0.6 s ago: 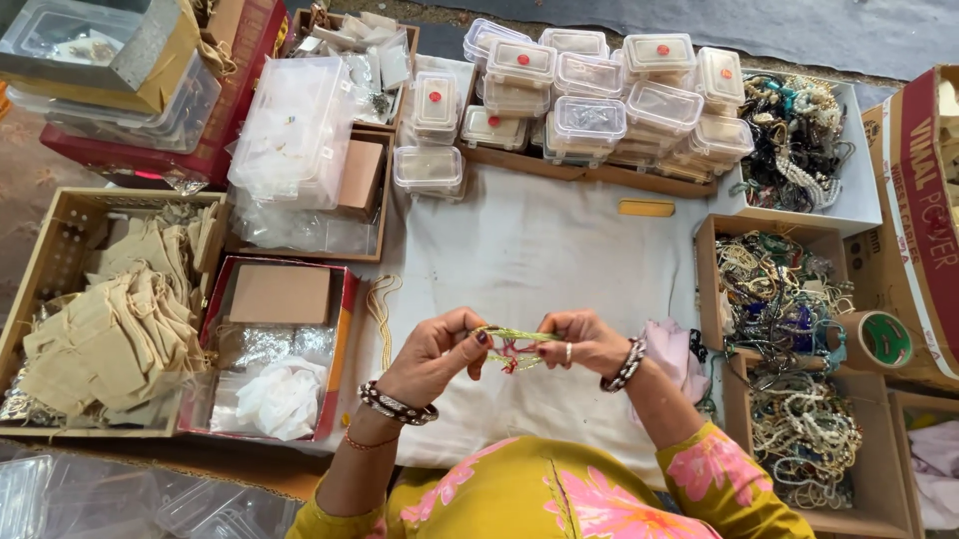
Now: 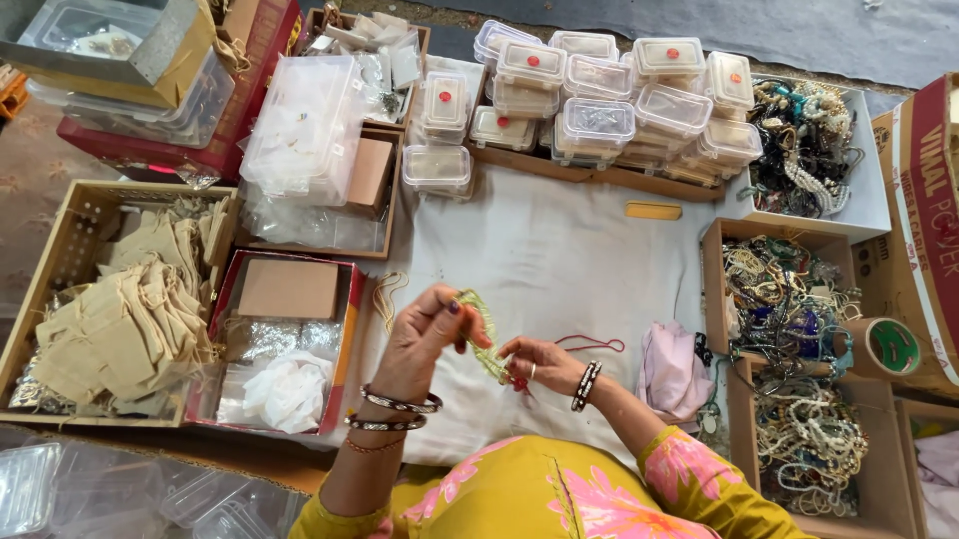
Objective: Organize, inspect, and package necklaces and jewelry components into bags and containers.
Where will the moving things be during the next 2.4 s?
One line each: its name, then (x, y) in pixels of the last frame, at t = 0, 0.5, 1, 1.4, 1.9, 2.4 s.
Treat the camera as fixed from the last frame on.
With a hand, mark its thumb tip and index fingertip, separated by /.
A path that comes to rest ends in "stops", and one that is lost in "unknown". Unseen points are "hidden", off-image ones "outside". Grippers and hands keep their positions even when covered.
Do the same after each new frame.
light green bead necklace: (482, 335) (468, 341) (454, 315) (531, 334) (496, 321) (499, 313)
long red bead necklace: (557, 350) (530, 348) (562, 376) stops
small red bead strand: hidden hidden (617, 316) (584, 311) (584, 311) hidden
left hand: (455, 307)/(469, 317) (435, 301)/(443, 312) (456, 307)/(469, 312) (532, 345)/(538, 347) (444, 303)/(453, 309) (425, 306)/(434, 316)
right hand: (514, 356)/(504, 359) (566, 359)/(561, 353) (640, 313)/(631, 304) (533, 341)/(530, 293) (560, 335)/(554, 338) (578, 311)/(571, 304)

